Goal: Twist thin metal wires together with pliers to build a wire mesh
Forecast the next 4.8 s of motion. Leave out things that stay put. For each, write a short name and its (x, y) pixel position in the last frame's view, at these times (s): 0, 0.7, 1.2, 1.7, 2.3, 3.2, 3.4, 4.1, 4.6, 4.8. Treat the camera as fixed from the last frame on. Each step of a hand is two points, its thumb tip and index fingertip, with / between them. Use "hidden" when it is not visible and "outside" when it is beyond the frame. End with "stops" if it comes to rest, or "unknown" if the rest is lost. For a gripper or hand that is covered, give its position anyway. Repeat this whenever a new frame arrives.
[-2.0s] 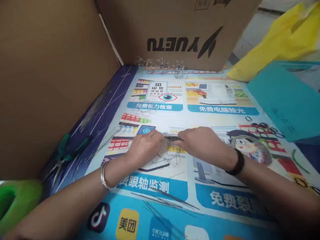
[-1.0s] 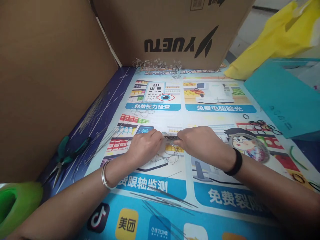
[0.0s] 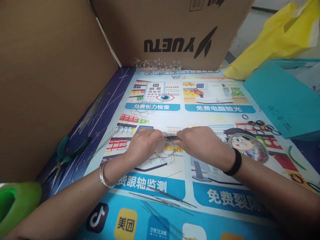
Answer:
yellow-handled needle-nose pliers: (177, 138) (175, 139) (172, 139) (170, 140) (170, 138) (180, 133) (185, 134) (188, 130) (185, 128) (181, 135)
looped thin wire mesh: (167, 149) (160, 152) (158, 152) (157, 153) (157, 153) (156, 147) (155, 146) (155, 146) (156, 148) (157, 150)
right hand: (175, 141)/(184, 142) (174, 143)/(182, 142) (171, 143)/(179, 141) (170, 144)/(177, 141) (169, 143)/(177, 140) (181, 135)/(179, 130) (189, 138)/(187, 133) (196, 136)/(194, 133) (182, 132)/(185, 129) (180, 139)/(183, 135)

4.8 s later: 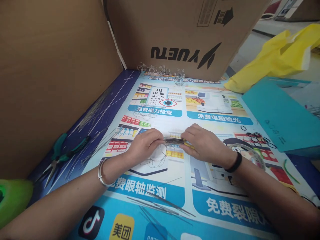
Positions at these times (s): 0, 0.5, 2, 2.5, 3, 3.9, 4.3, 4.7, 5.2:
yellow-handled needle-nose pliers: (182, 141) (181, 145) (182, 143) (180, 145) (179, 147) (182, 143) stops
right hand: (181, 145)/(184, 141) (181, 149)/(184, 145) (181, 146)/(186, 143) (179, 150)/(184, 146) (180, 149)/(184, 148) (182, 145)/(186, 144) stops

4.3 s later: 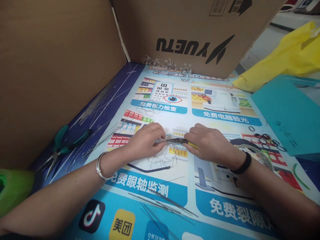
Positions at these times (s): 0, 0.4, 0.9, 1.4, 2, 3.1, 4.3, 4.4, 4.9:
yellow-handled needle-nose pliers: (185, 141) (184, 142) (185, 142) (190, 135) (184, 146) (182, 146) (180, 147) stops
looped thin wire mesh: (164, 153) (163, 155) (163, 156) (166, 155) (166, 158) (169, 160) (167, 159) stops
right hand: (185, 144)/(190, 143) (184, 144)/(189, 143) (185, 145)/(190, 143) (190, 138)/(196, 137) (184, 148)/(190, 147) (184, 147)/(188, 148) (183, 148)/(187, 150) (185, 149)/(187, 151) (187, 150)/(188, 154)

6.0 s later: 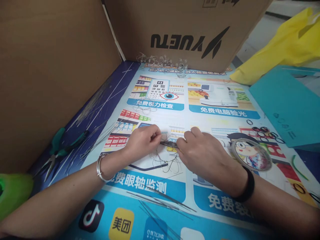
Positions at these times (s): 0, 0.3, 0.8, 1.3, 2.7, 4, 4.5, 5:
yellow-handled needle-nose pliers: (177, 145) (176, 145) (176, 145) (186, 153) (182, 139) stops
looped thin wire mesh: (165, 155) (165, 155) (165, 155) (165, 149) (165, 146) (161, 147) (163, 147) (166, 146)
left hand: (158, 135)/(157, 138) (160, 136)/(159, 140) (160, 136)/(160, 140) (156, 134)/(155, 136) (158, 131)/(155, 137) (152, 129)/(152, 130) (157, 132)/(156, 133) (157, 133)/(156, 134)
right hand: (182, 147)/(185, 150) (182, 147)/(185, 150) (182, 146)/(184, 150) (189, 153)/(194, 154) (188, 139)/(190, 142) (187, 140)/(190, 143) (185, 141)/(190, 142) (184, 140)/(188, 139)

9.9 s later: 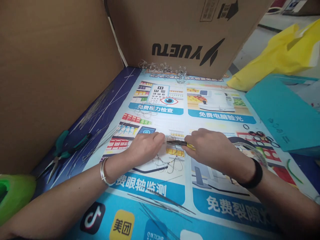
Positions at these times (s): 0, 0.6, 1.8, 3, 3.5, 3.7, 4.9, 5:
left hand: (160, 140)/(157, 143) (163, 139)/(159, 140) (161, 138)/(159, 139) (161, 136)/(158, 139) (162, 137)/(160, 139) (162, 139)/(160, 139) (161, 138)/(166, 137) (161, 137)/(165, 138)

